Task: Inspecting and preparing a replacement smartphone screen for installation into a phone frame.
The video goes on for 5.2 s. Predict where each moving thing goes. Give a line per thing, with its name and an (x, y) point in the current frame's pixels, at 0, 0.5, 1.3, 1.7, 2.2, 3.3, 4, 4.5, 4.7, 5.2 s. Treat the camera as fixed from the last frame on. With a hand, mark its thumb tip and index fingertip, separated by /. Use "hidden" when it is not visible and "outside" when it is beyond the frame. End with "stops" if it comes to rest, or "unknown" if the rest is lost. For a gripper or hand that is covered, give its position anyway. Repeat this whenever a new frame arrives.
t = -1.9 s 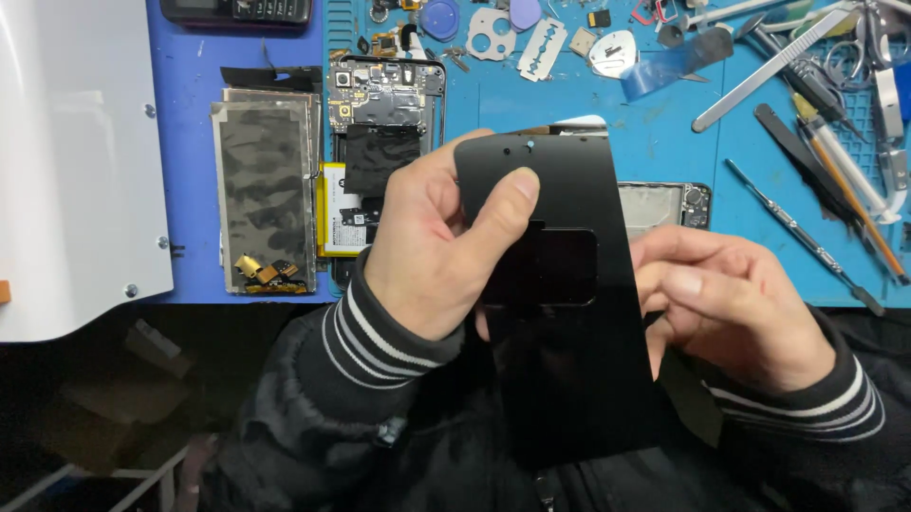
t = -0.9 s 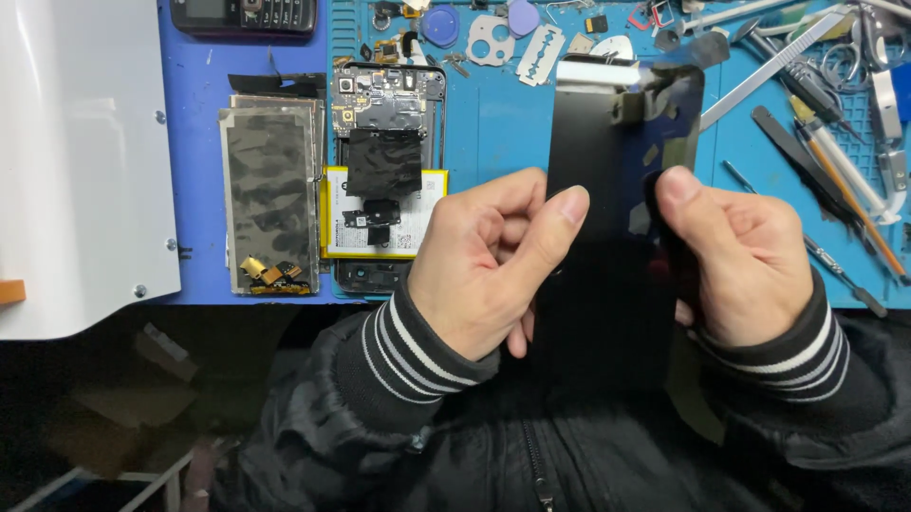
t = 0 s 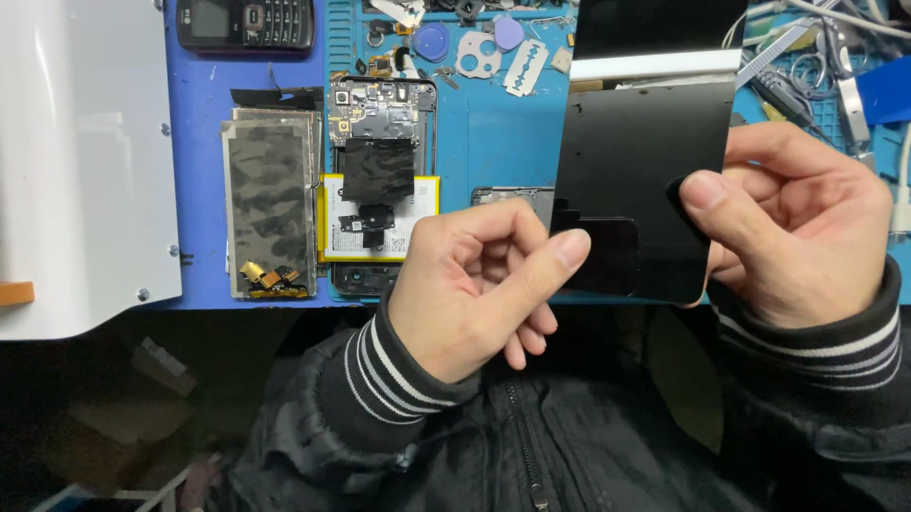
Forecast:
replacement smartphone screen: (643, 135) (666, 137) (712, 126) (705, 129) (695, 130) (693, 146) (682, 143) (673, 144) (674, 144) (662, 144)
left hand: (573, 251)/(543, 288) (561, 258)/(562, 287) (569, 252)/(556, 241) (568, 251)/(552, 236) (566, 251)/(554, 232) (549, 231)/(552, 227) (546, 224)/(541, 222) (542, 221)/(538, 223) (544, 226)/(544, 215) (541, 226)/(535, 225)
right hand: (699, 194)/(704, 159) (734, 187)/(733, 151) (749, 210)/(782, 140) (753, 207)/(795, 157) (740, 208)/(778, 142) (747, 219)/(775, 152) (721, 224)/(755, 159) (713, 220)/(749, 156) (722, 216)/(755, 149) (715, 218)/(743, 152)

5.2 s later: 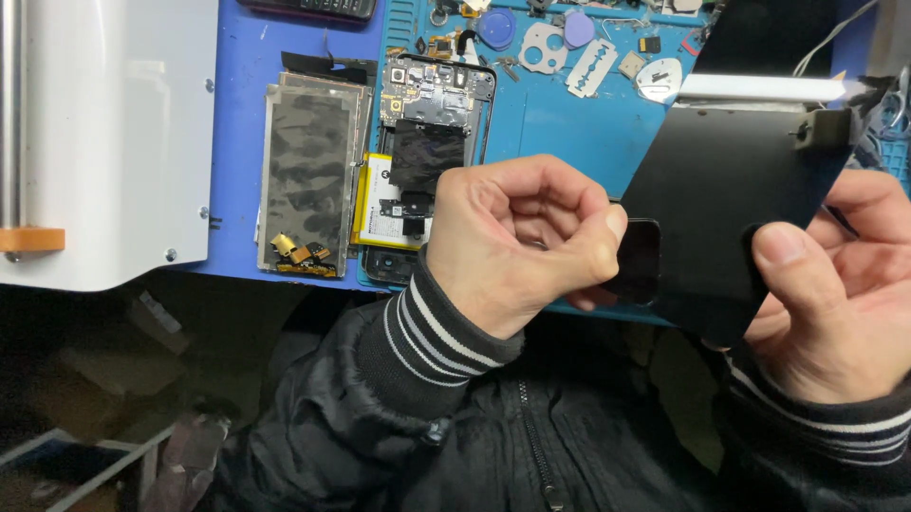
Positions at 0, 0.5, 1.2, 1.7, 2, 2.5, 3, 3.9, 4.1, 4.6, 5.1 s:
replacement smartphone screen: (747, 164) (743, 164) (721, 157) (712, 146) (726, 146) (711, 162) (717, 145) (733, 147) (743, 149) (728, 147) (735, 145)
left hand: (615, 232)/(607, 230) (628, 254)/(623, 222) (622, 273)/(642, 236) (628, 269)/(641, 245) (612, 268)/(610, 254) (629, 202)/(625, 194) (657, 168)/(645, 156) (676, 169)/(658, 177) (689, 173)/(667, 182) (670, 162)/(654, 179) (670, 151)/(658, 180)
right hand: (778, 247)/(815, 183) (773, 244)/(804, 185) (736, 244)/(756, 187) (756, 229)/(760, 172) (776, 224)/(777, 167) (752, 243)/(755, 188) (697, 277)/(701, 253) (693, 273)/(658, 214) (693, 262)/(661, 202) (686, 255)/(659, 209) (680, 249)/(655, 200)

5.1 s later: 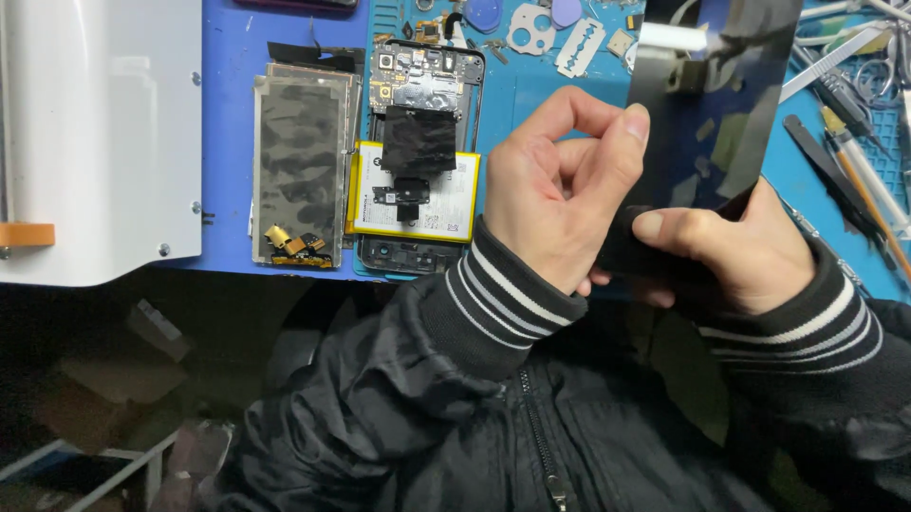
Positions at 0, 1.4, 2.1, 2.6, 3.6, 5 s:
replacement smartphone screen: (702, 121) (700, 124) (721, 124) (706, 120) (638, 107) (781, 111)
left hand: (635, 128)/(627, 159) (620, 114)/(604, 165) (661, 146)/(633, 178) (643, 129)/(623, 165) (572, 82)/(550, 132) (538, 168)/(569, 168)
right hand: (658, 230)/(632, 184) (661, 231)/(656, 220) (643, 250)/(613, 197) (655, 249)/(619, 182) (711, 242)/(710, 234) (744, 230)/(751, 219)

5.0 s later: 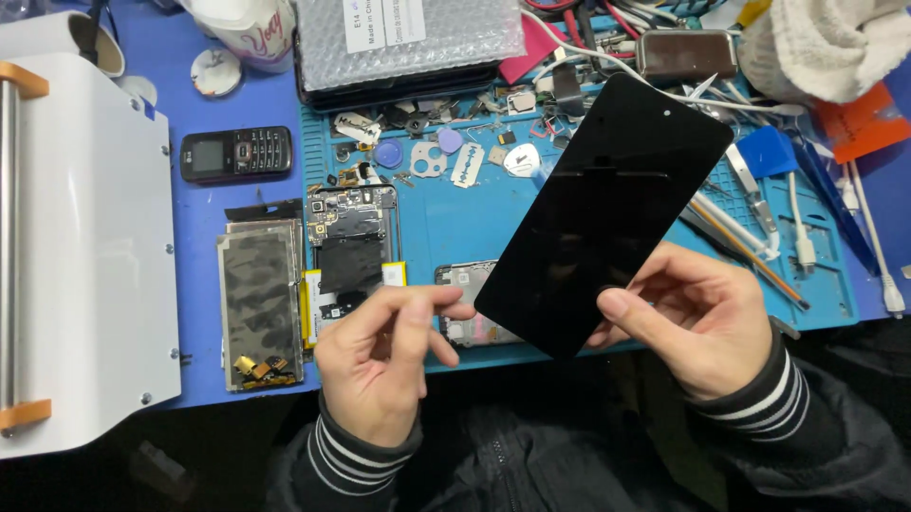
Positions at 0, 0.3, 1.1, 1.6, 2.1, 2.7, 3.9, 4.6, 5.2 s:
replacement smartphone screen: (605, 216) (586, 232) (608, 262) (605, 227) (469, 293) (442, 25) hidden hidden hidden
empty phone frame: (491, 299) (491, 299) (491, 299) (491, 299) (491, 299) (491, 299) (491, 299) (542, 298) (548, 267)
left hand: (423, 304)/(453, 295) (497, 337)/(486, 341) (496, 380)/(490, 372) (439, 367)/(419, 273) (415, 292)/(462, 297) (494, 414)/(497, 326) (493, 393)/(497, 354) (487, 347)/(470, 244) (457, 319)/(466, 303)
right hand: (613, 308)/(616, 297) (616, 311)/(615, 295) (576, 345)/(621, 180) (699, 234)/(558, 127) (608, 291)/(557, 186) (522, 91)/outside (686, 329)/(667, 248) (645, 297)/(631, 252) (686, 316)/(671, 286)

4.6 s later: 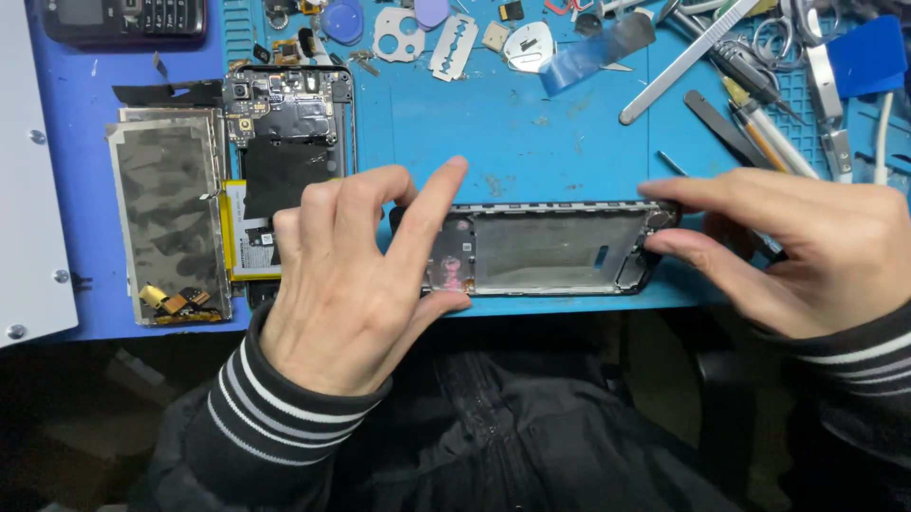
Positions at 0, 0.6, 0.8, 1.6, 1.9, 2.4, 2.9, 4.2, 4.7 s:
empty phone frame: (538, 250) (552, 206) (543, 203) (562, 225) (562, 225) (562, 225) (562, 225) (514, 233) (536, 241)
flat silver scalpel: (688, 60) (688, 60) (688, 60) (688, 60) (760, 51) outside (847, 369) (820, 267) (819, 233)
double-ended metal spudger: (672, 164) (672, 164) (672, 164) (672, 164) (672, 164) (672, 164) (672, 164) (672, 164) (771, 216)
left hand: (460, 292)/(448, 159) (424, 259)/(436, 239) (413, 272)/(434, 244) (603, 320)/(623, 287) (623, 334)/(649, 249) (615, 307)/(630, 228) (609, 320)/(593, 325) (603, 247)/(619, 182) (631, 254)/(642, 213)
right hand: (662, 249)/(657, 189) (701, 271)/(688, 234) (711, 298)/(659, 247) (834, 190)/(826, 143) (758, 55)/(741, 18) (820, 164)/(881, 91) (766, 322)/(776, 330) (780, 257)/(829, 216) (786, 258)/(775, 213)

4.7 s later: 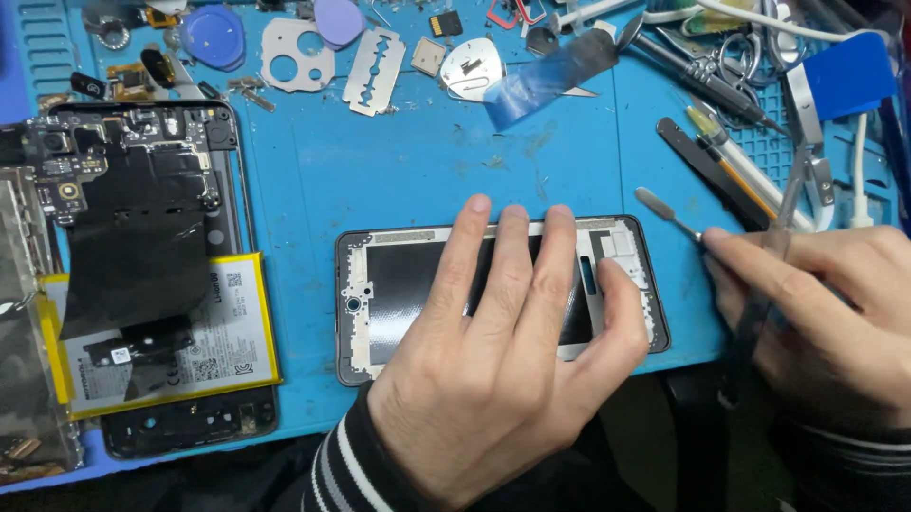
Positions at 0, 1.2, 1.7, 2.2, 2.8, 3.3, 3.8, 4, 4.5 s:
empty phone frame: (501, 296) (487, 344) (484, 336) (489, 334) (493, 343) (486, 354) (474, 358) stops
flat silver scalpel: (769, 270) (715, 302) (703, 302) (698, 303) (608, 295) (542, 286) (490, 290) (491, 290) (482, 284)
double-ended metal spudger: (719, 249) (733, 185) (733, 185) (733, 185) (733, 185) hidden hidden hidden hidden
left hand: (602, 308)/(609, 267) (573, 347)/(591, 331) (572, 342)/(588, 318) (581, 352)/(592, 316) (578, 354)/(582, 330) (564, 383)/(558, 346) (548, 387)/(550, 354) (546, 381)/(542, 352) (546, 380)/(547, 352)
right hand: (729, 280)/(717, 241) (748, 314)/(741, 307) (734, 328)/(748, 324) (716, 345)/(719, 325) (677, 390)/(616, 335) (549, 388)/(517, 334) (498, 418)/(442, 366) (488, 420)/(430, 357) (486, 414)/(427, 358)

